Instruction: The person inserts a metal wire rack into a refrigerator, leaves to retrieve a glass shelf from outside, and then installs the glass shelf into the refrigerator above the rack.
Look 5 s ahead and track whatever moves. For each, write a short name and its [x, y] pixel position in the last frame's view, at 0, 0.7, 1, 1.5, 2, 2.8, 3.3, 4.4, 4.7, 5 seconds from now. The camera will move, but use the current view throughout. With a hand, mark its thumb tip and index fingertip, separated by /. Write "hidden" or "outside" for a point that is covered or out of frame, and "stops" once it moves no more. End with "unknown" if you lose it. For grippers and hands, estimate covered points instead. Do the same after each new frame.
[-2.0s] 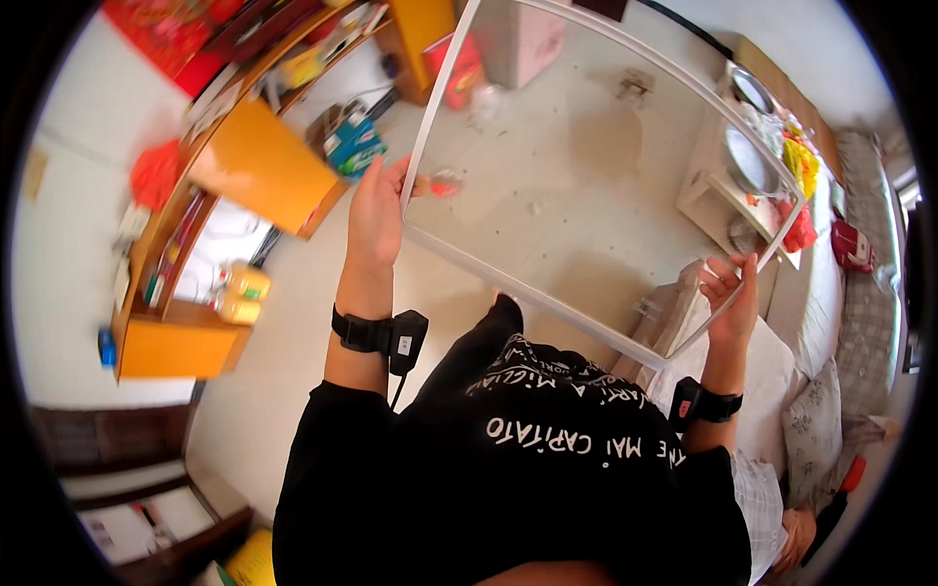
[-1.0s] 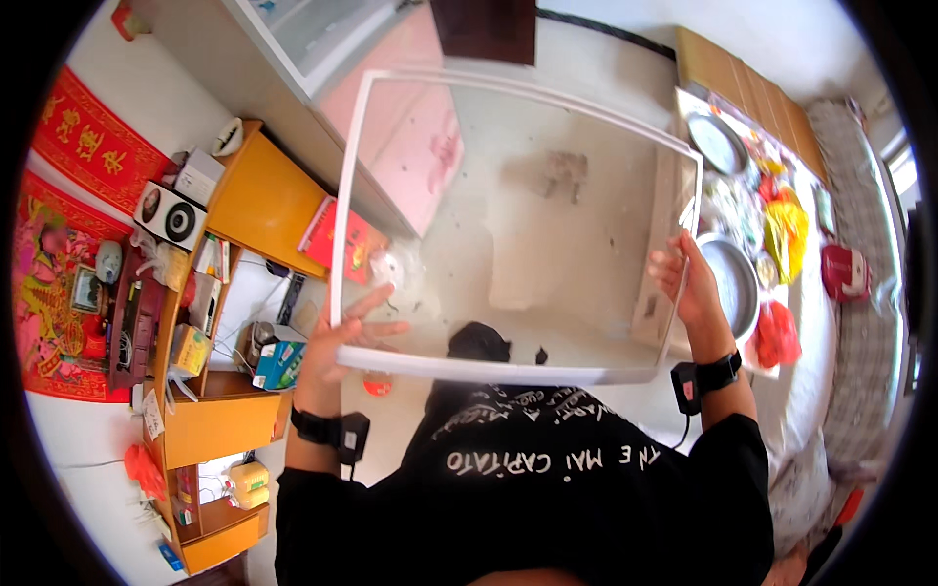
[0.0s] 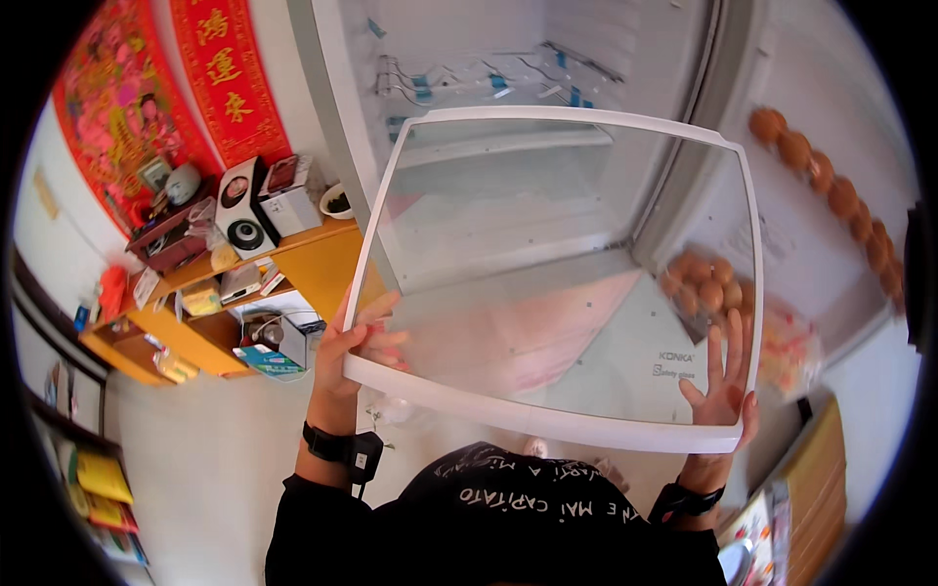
white-framed glass shelf: [560, 267] [574, 114] [562, 99] [596, 71] [569, 52] [616, 23] [531, 26] outside outside outside
left hand: [360, 329]/[359, 278] [348, 224]/[356, 153] [329, 168]/[356, 106] [341, 160]/[357, 111] [340, 138]/[352, 87] [351, 129]/[362, 91] [370, 121]/[381, 80] [357, 24]/[367, 32] [359, 17]/[362, 20] [356, 4]/[359, 7]
right hand: [757, 393]/[747, 320] [773, 183]/[730, 147] [763, 169]/[721, 136] [754, 151]/[706, 117] [769, 162]/[715, 112] [727, 162]/[689, 101] [658, 107]/[615, 79] [662, 113]/[613, 101] [664, 112]/[616, 100] [639, 107]/[602, 87]

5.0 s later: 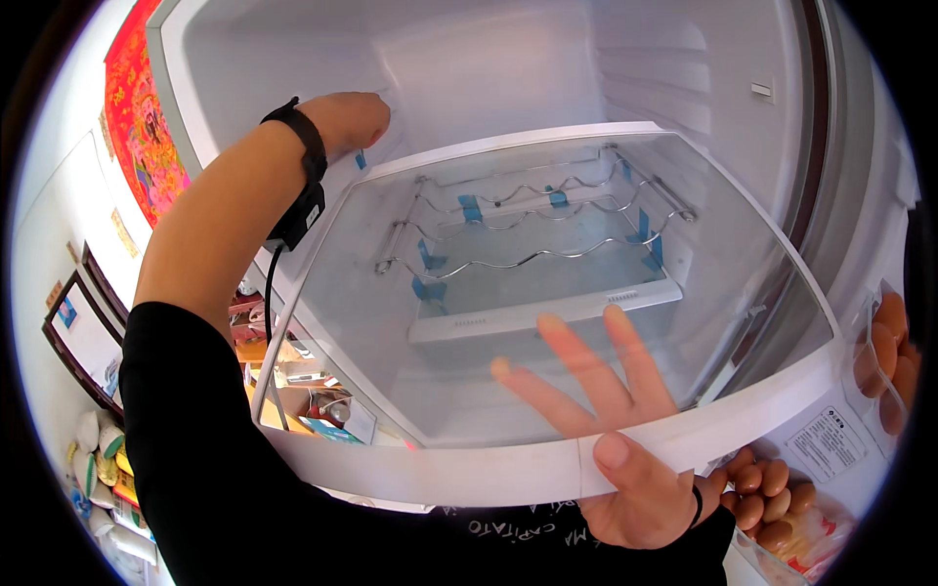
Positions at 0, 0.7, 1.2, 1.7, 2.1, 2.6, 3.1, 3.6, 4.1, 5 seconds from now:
white-framed glass shelf: [539, 290] [690, 241] [707, 267] [567, 224] [500, 156] [478, 165] [371, 199] stops
left hand: [355, 144]/[360, 146] [347, 147]/[367, 150] [373, 149]/[381, 154] [354, 149]/[368, 148] [379, 147]/[388, 131] [460, 252]/[441, 190] [455, 436]/[455, 363] [366, 313]/[359, 276] [366, 307]/[369, 278] [368, 309]/[372, 286]
right hand: [602, 435]/[609, 311] [570, 462]/[598, 299] [596, 382]/[601, 267] [580, 279]/[566, 229] [551, 147]/[528, 150] [570, 173]/[548, 181] unknown

